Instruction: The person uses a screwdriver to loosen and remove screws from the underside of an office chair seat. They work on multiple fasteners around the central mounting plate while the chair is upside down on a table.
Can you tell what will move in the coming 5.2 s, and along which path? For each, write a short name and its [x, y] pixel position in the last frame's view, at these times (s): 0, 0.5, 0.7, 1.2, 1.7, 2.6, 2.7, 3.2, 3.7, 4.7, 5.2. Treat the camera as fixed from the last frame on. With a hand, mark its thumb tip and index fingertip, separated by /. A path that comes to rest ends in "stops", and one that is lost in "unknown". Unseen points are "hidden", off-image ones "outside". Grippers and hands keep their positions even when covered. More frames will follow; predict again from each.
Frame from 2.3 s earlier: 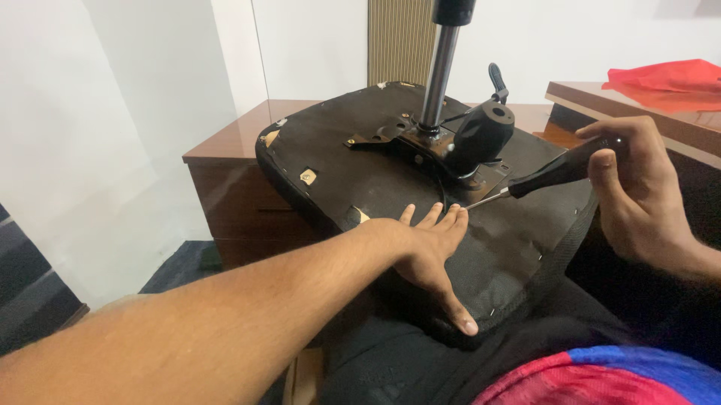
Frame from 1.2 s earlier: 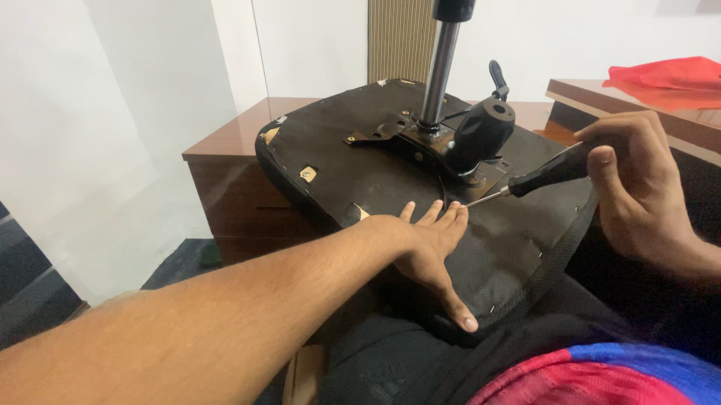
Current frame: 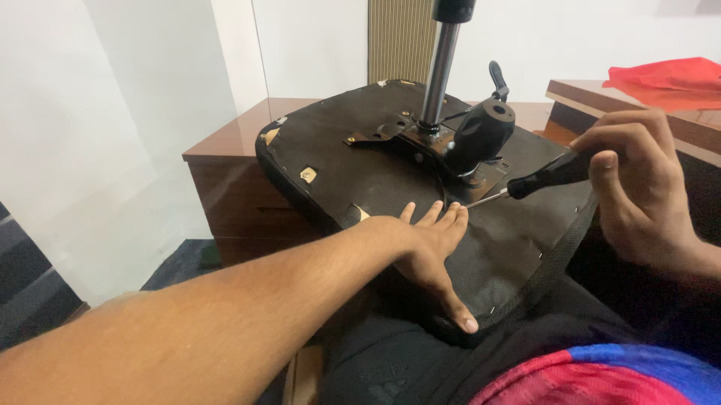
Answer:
left hand: [463, 333]/[462, 211] [464, 333]/[462, 211] [463, 334]/[463, 211] [465, 333]/[463, 210] [465, 333]/[463, 211] [463, 330]/[463, 208] [464, 331]/[462, 208] [464, 332]/[462, 210] [462, 333]/[462, 210] [465, 335]/[463, 214] [442, 350]/[466, 216]
right hand: [590, 155]/[586, 145] [588, 160]/[594, 122] [588, 156]/[596, 125] [597, 153]/[588, 139] [592, 149]/[598, 112] [586, 150]/[594, 120] [583, 144]/[603, 109] [595, 148]/[590, 135] [588, 148]/[596, 120] [601, 146]/[594, 132] [606, 146]/[600, 135]

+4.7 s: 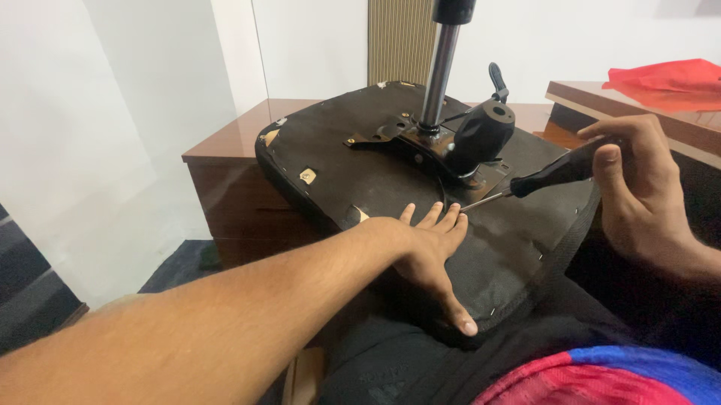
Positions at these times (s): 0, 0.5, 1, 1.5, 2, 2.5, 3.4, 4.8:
left hand: [463, 336]/[462, 215] [441, 351]/[464, 217] stops
right hand: [599, 146]/[592, 133] [604, 146]/[598, 135] [604, 147]/[592, 136] [589, 148]/[586, 124] [608, 141]/[591, 135] [591, 142]/[586, 115] [587, 147]/[586, 125] [587, 150]/[604, 113]

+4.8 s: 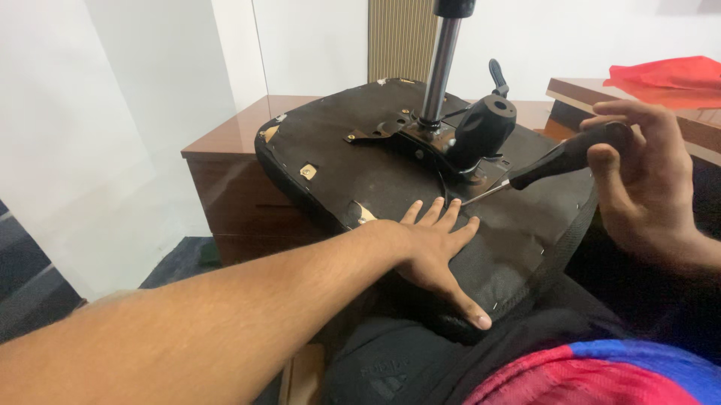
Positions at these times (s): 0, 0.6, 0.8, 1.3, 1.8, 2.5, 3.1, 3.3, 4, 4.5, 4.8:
black-handled screwdriver: [543, 168] [545, 174] [545, 172] [544, 168] [547, 167] [561, 169] [538, 219] [538, 229] [528, 210] [505, 211] [523, 213]
left hand: [475, 330]/[473, 219] [475, 331]/[473, 221] [476, 332]/[473, 221] [477, 330]/[472, 221] [477, 331]/[473, 220] [479, 334]/[477, 220] [422, 345]/[471, 232] [424, 347]/[471, 235] [452, 248]/[450, 225] [444, 186]/[436, 188] [391, 134]/[377, 140]
right hand: [589, 147]/[606, 110] [603, 142]/[590, 143] [593, 145]/[588, 133] [601, 146]/[600, 123] [598, 137]/[599, 133] [628, 118]/[627, 124] [559, 191]/[555, 209] [566, 207]/[556, 229] [563, 187]/[564, 204] [509, 228]/[509, 205] [510, 240]/[519, 251]

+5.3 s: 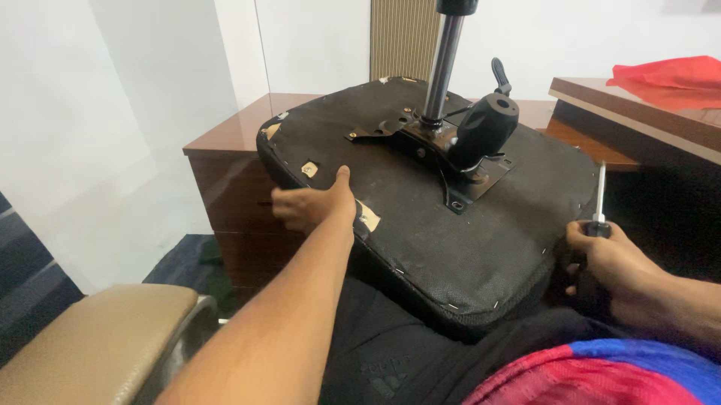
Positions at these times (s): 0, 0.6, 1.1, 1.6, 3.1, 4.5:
black-handled screwdriver: [598, 227] [589, 244] [597, 227] [593, 243] [610, 231] [566, 157]
left hand: [344, 172]/[278, 193] [354, 197]/[338, 229] [361, 196]/[348, 234] [370, 190]/[362, 233] [417, 212]/[394, 264] [461, 221]/[436, 189]
right hand: [569, 228]/[565, 234] [545, 239]/[550, 259] [555, 230]/[569, 249] [564, 208]/[564, 229] [571, 209]/[581, 228] [570, 184]/[576, 141]

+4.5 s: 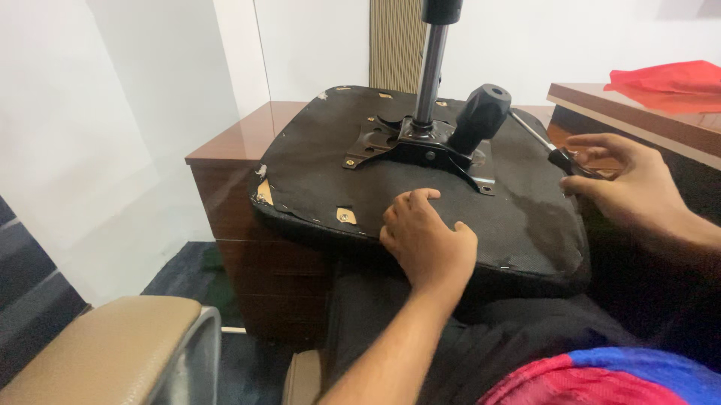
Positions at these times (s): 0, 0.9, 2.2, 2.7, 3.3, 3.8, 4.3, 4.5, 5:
black-handled screwdriver: [561, 160] [523, 218] [529, 237] [523, 236] [521, 197] [519, 191] [518, 200] [535, 191] [549, 181]
left hand: [457, 225]/[431, 193] [364, 199]/[289, 176] [390, 222]/[364, 271] [404, 248]/[373, 273] [476, 289]/[439, 217] [431, 260]/[449, 209] [430, 254]/[444, 204] [449, 271]/[444, 212] [469, 249]/[466, 232]
right hand: [566, 187]/[571, 144] [516, 238]/[533, 216] [543, 278]/[522, 221] [539, 280]/[531, 225] [540, 212]/[553, 200] [534, 206]/[546, 195] [539, 213]/[549, 197] [548, 201]/[572, 170] [557, 180]/[587, 133]

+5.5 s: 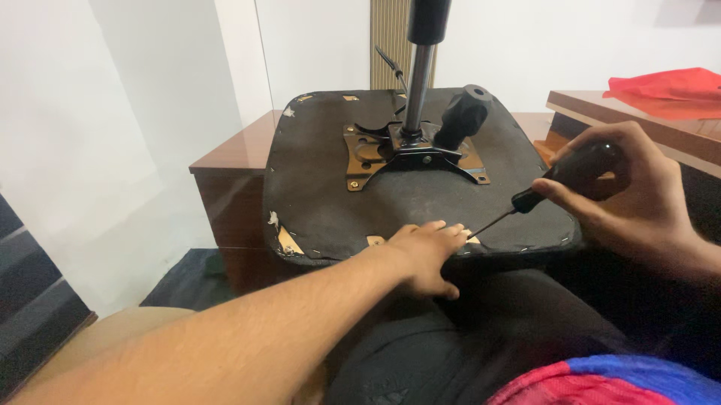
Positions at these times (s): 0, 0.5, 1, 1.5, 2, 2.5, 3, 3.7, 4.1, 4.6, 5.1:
black-handled screwdriver: [539, 192] [535, 193] [534, 196] [529, 193] [530, 192] [526, 187] [527, 184] [525, 188] stops
left hand: [455, 297]/[468, 232] [457, 302]/[456, 238] [454, 314]/[467, 231] [452, 315]/[463, 233] [448, 313]/[464, 234] [447, 312]/[461, 235] [447, 313]/[463, 231] [447, 292]/[461, 232] [456, 263]/[467, 226] [459, 270]/[465, 227] [448, 263]/[465, 231]
right hand: [549, 192]/[573, 143] [544, 196]/[572, 147] [562, 174]/[567, 151] [565, 176]/[572, 137] [572, 165]/[569, 145] [559, 167]/[561, 127] [559, 161]/[559, 131] [558, 168]/[561, 124] [563, 168]/[573, 130] [562, 163]/[563, 130] [558, 169]/[552, 132]

